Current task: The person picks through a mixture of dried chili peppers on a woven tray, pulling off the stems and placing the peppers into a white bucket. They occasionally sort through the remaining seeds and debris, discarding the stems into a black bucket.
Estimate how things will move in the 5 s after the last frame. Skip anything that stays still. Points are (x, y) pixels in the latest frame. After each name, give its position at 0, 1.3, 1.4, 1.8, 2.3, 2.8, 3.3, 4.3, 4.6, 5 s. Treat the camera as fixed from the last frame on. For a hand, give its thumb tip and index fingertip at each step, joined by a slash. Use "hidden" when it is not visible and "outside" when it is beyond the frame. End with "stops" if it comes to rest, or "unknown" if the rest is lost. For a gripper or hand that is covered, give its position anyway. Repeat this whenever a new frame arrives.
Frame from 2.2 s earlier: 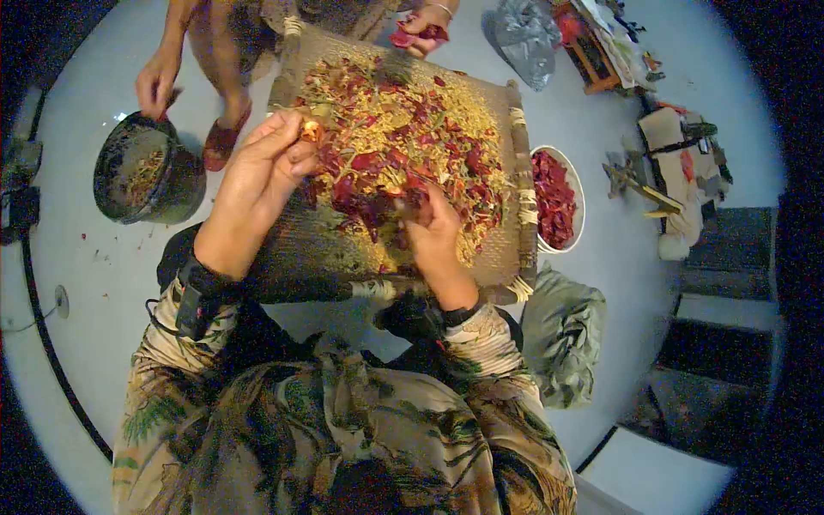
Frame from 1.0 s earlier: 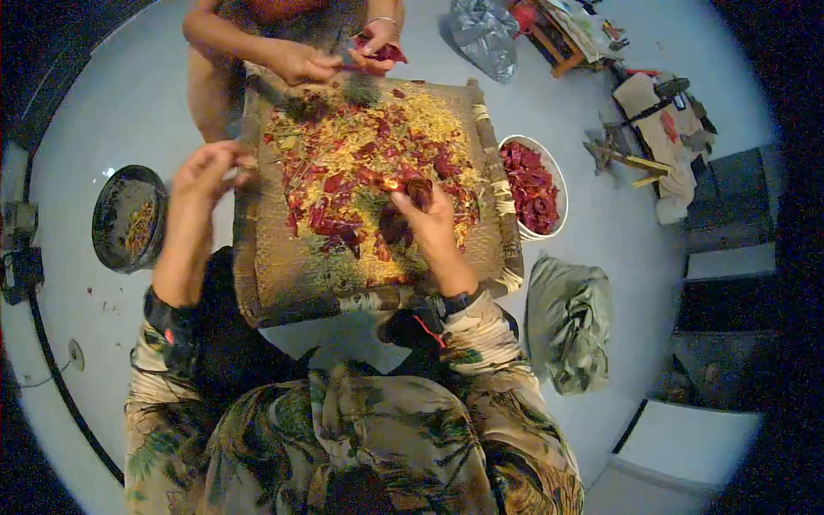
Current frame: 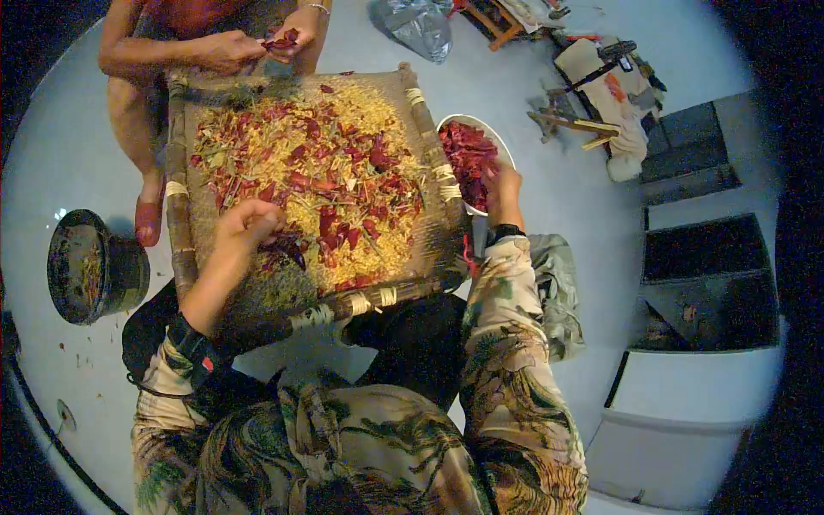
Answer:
dried red chili pepper: hidden (300, 223) (306, 212) (307, 226) (305, 231) (296, 234) (288, 246) (298, 235) stops
left hand: (273, 215)/(277, 215) (298, 232)/(297, 212) (294, 226)/(292, 211) (295, 225)/(297, 213) (291, 229)/(287, 223) (283, 221)/(279, 222) (277, 225)/(281, 230) (285, 241)/(277, 239) stops
right hand: (493, 154)/(488, 155) (319, 212)/(310, 222) (322, 206)/(313, 214) (300, 244)/(305, 202) (303, 242)/(300, 205) (305, 240)/(304, 226) (306, 248)/(299, 234) (300, 244)/(299, 218) (304, 240)/(304, 230) (309, 237)/(309, 226)

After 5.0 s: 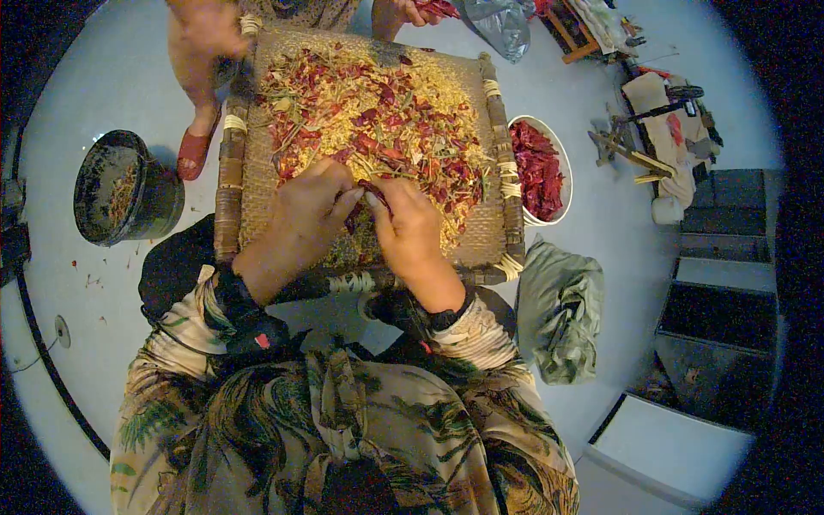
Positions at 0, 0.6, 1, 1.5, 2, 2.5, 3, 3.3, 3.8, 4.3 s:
dried red chili pepper: (371, 192) (370, 191) (376, 213) (380, 217) (399, 201) (430, 157) (422, 157) (417, 157) (406, 178) (403, 158)
left hand: (356, 192)/(344, 191) (354, 189)/(349, 193) (356, 182)/(347, 189) (349, 181)/(350, 192) (327, 158)/(320, 161) (294, 135)/(302, 128) (308, 142)/(311, 139) (314, 147)/(316, 142) (322, 151)/(323, 146) (322, 153)/(323, 146)
right hand: (377, 199)/(378, 188) (374, 198)/(376, 186) (370, 192)/(361, 192) (378, 187)/(361, 183) (405, 175)/(388, 164) (406, 155)/(409, 152) (393, 162)/(395, 150) (395, 161)/(391, 162) (401, 146)/(381, 144) (384, 158)/(381, 150)

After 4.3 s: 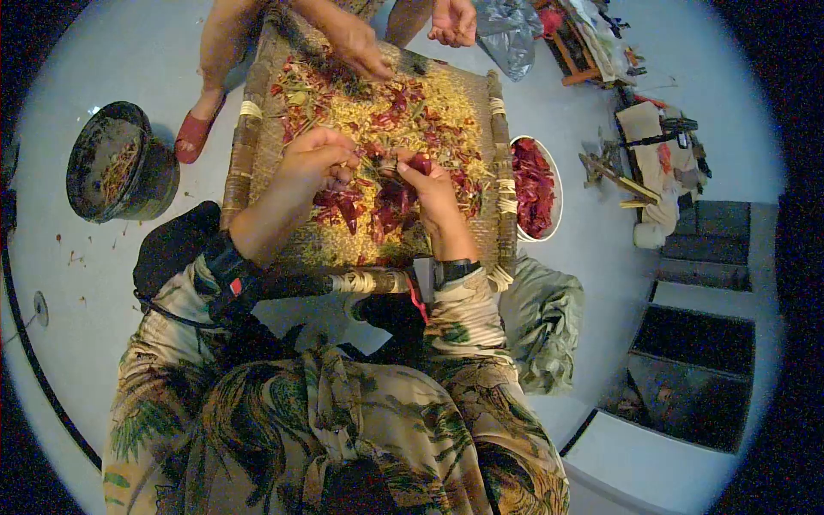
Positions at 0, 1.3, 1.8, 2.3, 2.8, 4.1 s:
dried red chili pepper: (418, 166) (423, 145) (439, 157) (502, 191) hidden hidden
dried red chili piece: (390, 164) (390, 152) (402, 161) (504, 166) hidden hidden
left hand: (348, 153)/(349, 146) (343, 144)/(346, 140) (392, 189)/(378, 182) (384, 191)/(374, 186) (377, 187)/(372, 181) (377, 174)/(365, 155)
right hand: (401, 164)/(397, 156) (400, 142)/(398, 144) (418, 148)/(419, 151) (517, 165)/(512, 164) (559, 197)/(554, 192) (380, 187)/(381, 189)

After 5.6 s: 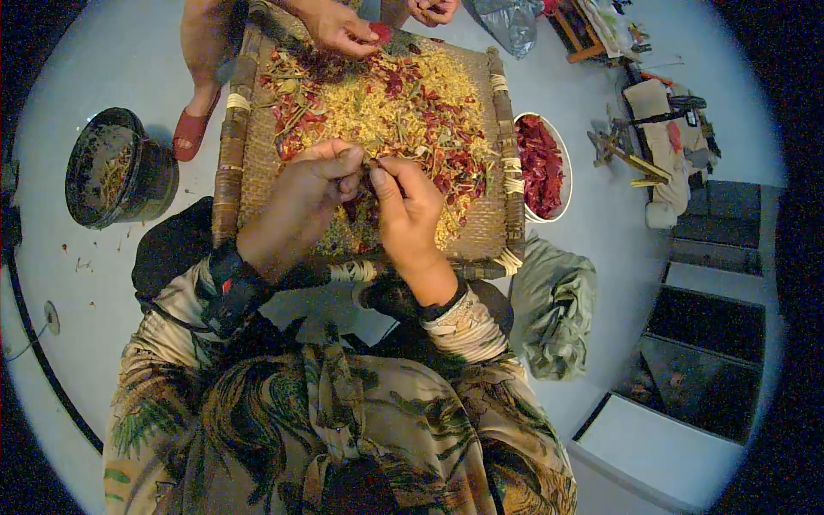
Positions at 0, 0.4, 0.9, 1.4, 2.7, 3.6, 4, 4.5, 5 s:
small dried red chili pepper: (369, 169) (381, 179) (371, 175) (365, 183) (381, 169) (377, 171) (400, 167) (429, 163) (379, 169)
left hand: (359, 150)/(359, 159) (375, 158)/(378, 142) (361, 174)/(364, 166) (353, 189)/(343, 179) (370, 158)/(367, 160) (366, 172)/(365, 180) (373, 245)/(369, 249) (375, 154)/(374, 169) (373, 171)/(368, 176)
right hand: (378, 171)/(380, 167) (387, 170)/(379, 181) (374, 182)/(379, 177) (387, 198)/(378, 186) (390, 159)/(382, 168) (385, 173)/(390, 168) (494, 134)/(495, 132) (440, 155)/(425, 146) (389, 166)/(379, 160)

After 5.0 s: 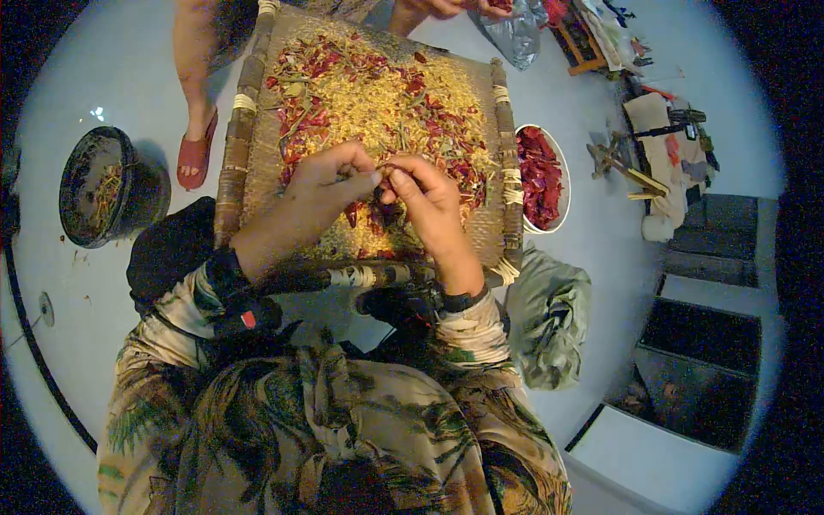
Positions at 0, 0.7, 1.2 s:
left hand: (380, 177)/(374, 182) (371, 183)/(369, 177) (366, 195)/(365, 187)
right hand: (395, 174)/(385, 167) (386, 183)/(378, 189) (377, 198)/(378, 199)

